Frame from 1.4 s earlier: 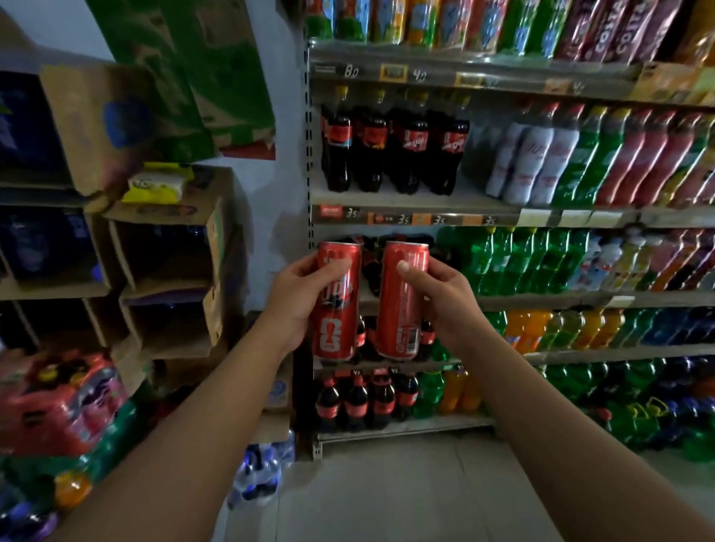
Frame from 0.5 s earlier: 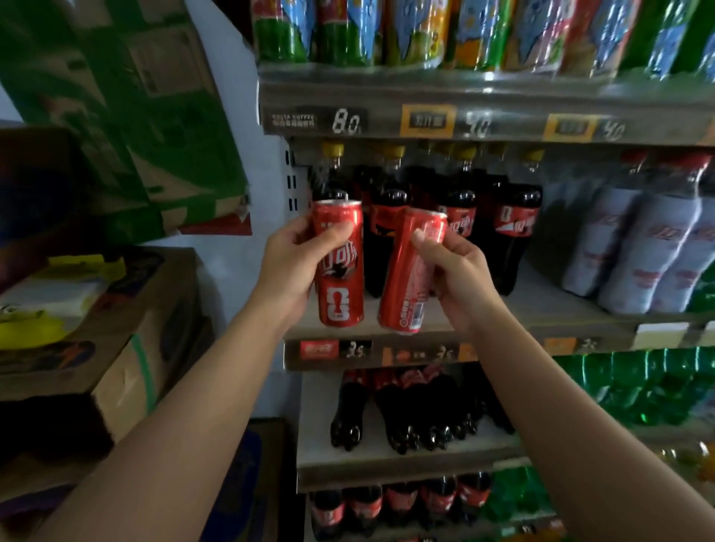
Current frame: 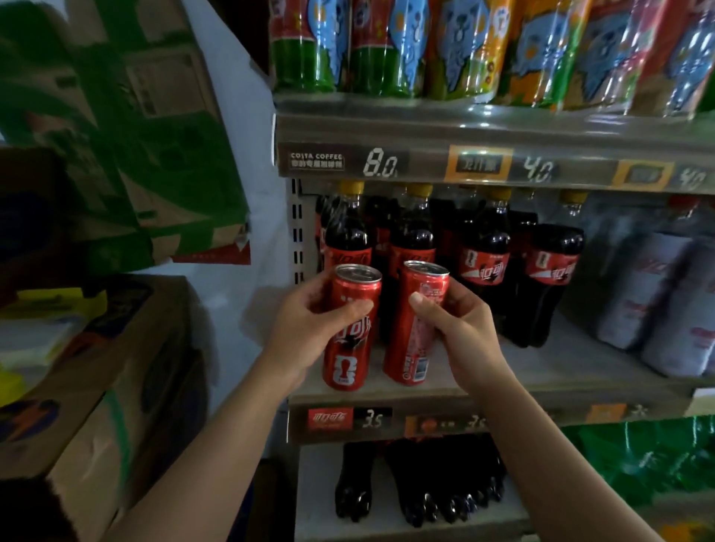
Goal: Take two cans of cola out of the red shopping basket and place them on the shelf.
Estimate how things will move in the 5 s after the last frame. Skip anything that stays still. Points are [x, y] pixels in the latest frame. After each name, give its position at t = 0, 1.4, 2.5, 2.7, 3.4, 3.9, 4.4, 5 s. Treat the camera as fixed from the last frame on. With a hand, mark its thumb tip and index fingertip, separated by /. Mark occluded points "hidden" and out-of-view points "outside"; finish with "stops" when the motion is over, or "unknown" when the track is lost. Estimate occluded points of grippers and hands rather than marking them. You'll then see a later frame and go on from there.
red cola can: [351, 327] [359, 339] [356, 342] [357, 342] [360, 334] [357, 334] [357, 336] [366, 344]
red cola can: [416, 323] [433, 338] [420, 339] [420, 339] [437, 336] [435, 334] [434, 334] [445, 343]
left hand: [371, 308]/[364, 275] [380, 337]/[346, 298] [369, 337]/[347, 299] [371, 340]/[344, 298] [379, 371]/[352, 319] [375, 373]/[348, 327] [378, 374]/[347, 329] [364, 370]/[321, 328]
right hand: [413, 299]/[411, 284] [395, 361]/[418, 315] [393, 365]/[414, 315] [391, 367]/[417, 314] [411, 376]/[428, 323] [409, 377]/[426, 324] [409, 375]/[421, 324] [441, 365]/[452, 319]

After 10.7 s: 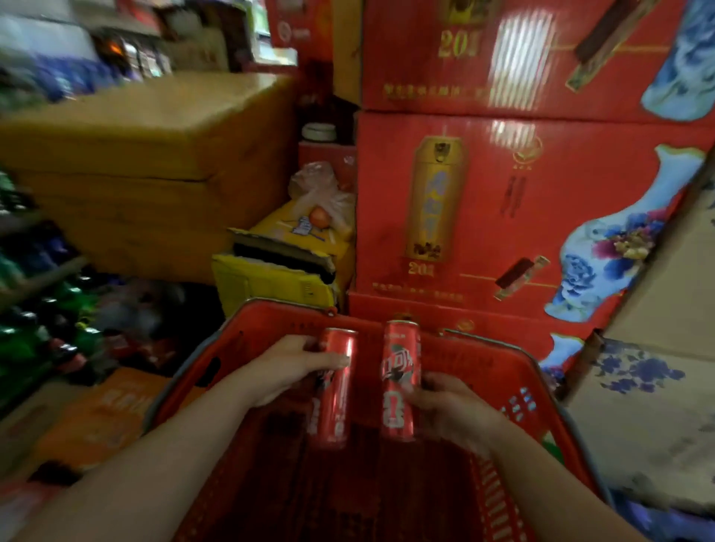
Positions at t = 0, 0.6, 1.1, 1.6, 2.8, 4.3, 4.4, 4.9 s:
red cola can: [332, 388] outside hidden hidden hidden outside outside outside
red cola can: [400, 380] [209, 439] hidden hidden hidden outside outside outside
left hand: [352, 364]/[347, 356] [68, 500]/[47, 472] unknown
right hand: [397, 394]/[386, 386] [219, 447]/[183, 439] unknown

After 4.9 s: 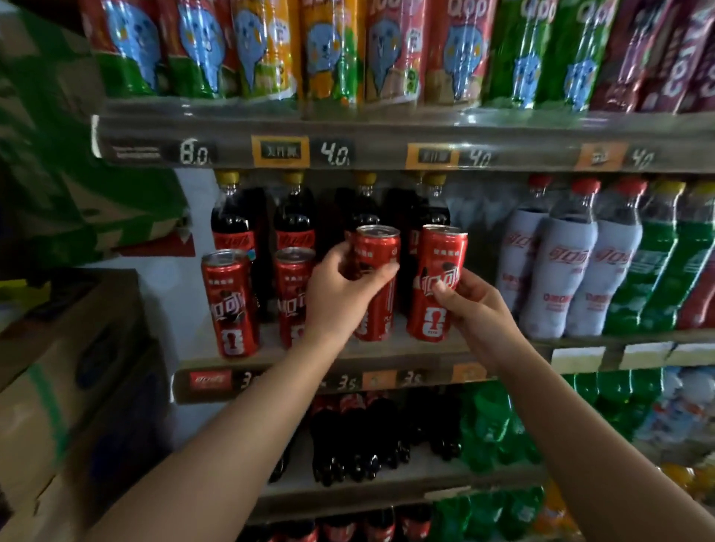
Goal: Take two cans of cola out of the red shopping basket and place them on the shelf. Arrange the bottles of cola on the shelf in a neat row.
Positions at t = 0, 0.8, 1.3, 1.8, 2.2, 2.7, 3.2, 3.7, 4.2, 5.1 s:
red cola can: [373, 283] [369, 297] [365, 297] [366, 295] [367, 295] [367, 294] [369, 294] [371, 296] [379, 295] [379, 295]
left hand: [397, 264]/[377, 248] [398, 309]/[360, 277] [401, 320]/[358, 288] [395, 322]/[357, 290] [395, 322]/[359, 288] [402, 327]/[360, 291] [404, 325]/[356, 290] [393, 328]/[341, 291] [344, 390]/[328, 382] [322, 392]/[318, 386]
right hand: [432, 284]/[427, 274] [433, 307]/[432, 286] [428, 324]/[432, 291] [428, 324]/[431, 293] [433, 324]/[431, 296] [433, 325]/[432, 299] [432, 326]/[433, 295] [428, 322]/[448, 277] [447, 367]/[463, 338] [365, 392]/[367, 381]

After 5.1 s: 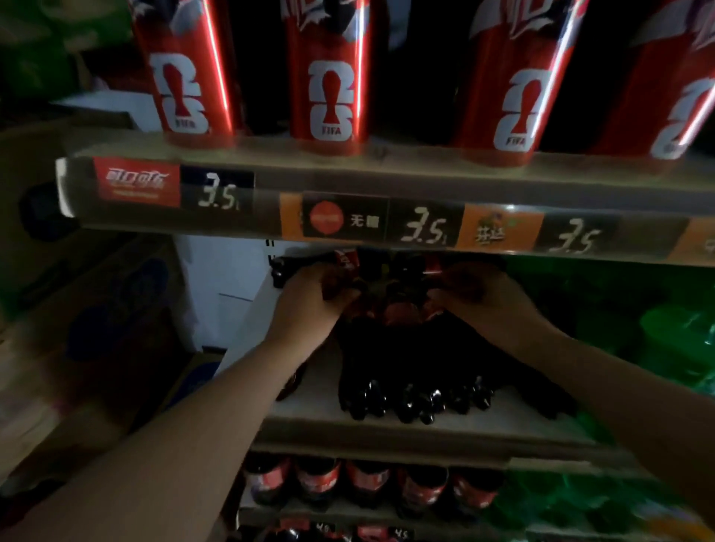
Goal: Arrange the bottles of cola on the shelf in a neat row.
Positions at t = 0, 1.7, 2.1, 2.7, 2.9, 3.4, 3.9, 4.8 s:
yellow-capped cola bottle with white lettering: [330, 265] [336, 253] [295, 225] stops
yellow-capped cola bottle with black lettering: [436, 268] [414, 242] [385, 230] [368, 234] [370, 232] [339, 225] [345, 225] [355, 229]
left hand: [361, 287]/[355, 281] [320, 252]/[324, 243] [289, 240]/[294, 228] [298, 246]/[291, 222] [298, 248]/[290, 222] [302, 254]/[287, 223] stops
right hand: [431, 295]/[434, 281] [390, 258]/[390, 247] [385, 197]/[384, 189] [367, 216]/[368, 200] [364, 245]/[368, 208] [329, 246]/[332, 228] [327, 245]/[349, 213] [342, 246]/[366, 211]

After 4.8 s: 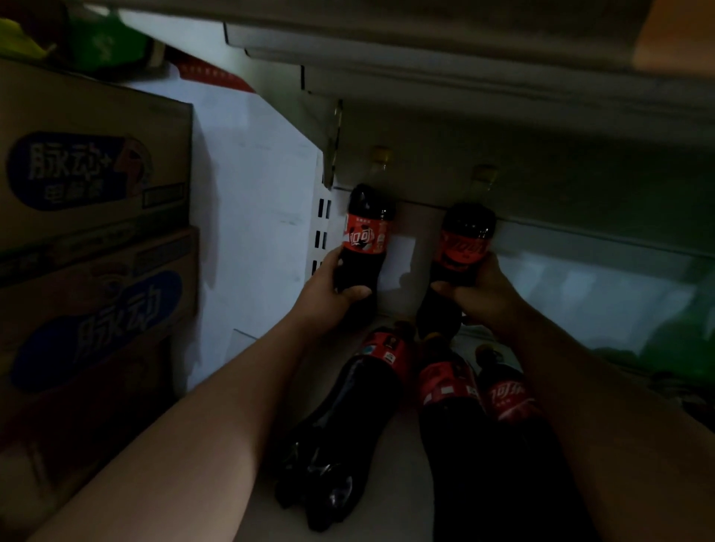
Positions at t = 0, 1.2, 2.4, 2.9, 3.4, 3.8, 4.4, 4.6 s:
yellow-capped cola bottle with white lettering: [364, 245] [381, 226] [381, 226] [381, 226] [381, 226] hidden hidden hidden
yellow-capped cola bottle with black lettering: [459, 258] [507, 210] [507, 210] [507, 210] [507, 210] hidden hidden hidden
yellow-capped cola bottle with black lettering: [351, 419] [328, 403] [317, 324] [318, 325] [337, 295] [356, 270] stops
yellow-capped cola bottle with black lettering: [458, 438] [457, 472] [480, 352] [470, 350] [468, 316] [465, 287] stops
left hand: [366, 287]/[348, 244] [388, 383]/[342, 369] [331, 423]/[322, 316] [331, 450]/[313, 345] [359, 389]/[327, 325] [377, 339]/[345, 293] stops
right hand: [423, 285]/[451, 249] [402, 389]/[445, 369] [547, 463]/[444, 363] [425, 456]/[440, 360] [426, 392]/[446, 331] [432, 346]/[459, 310] stops

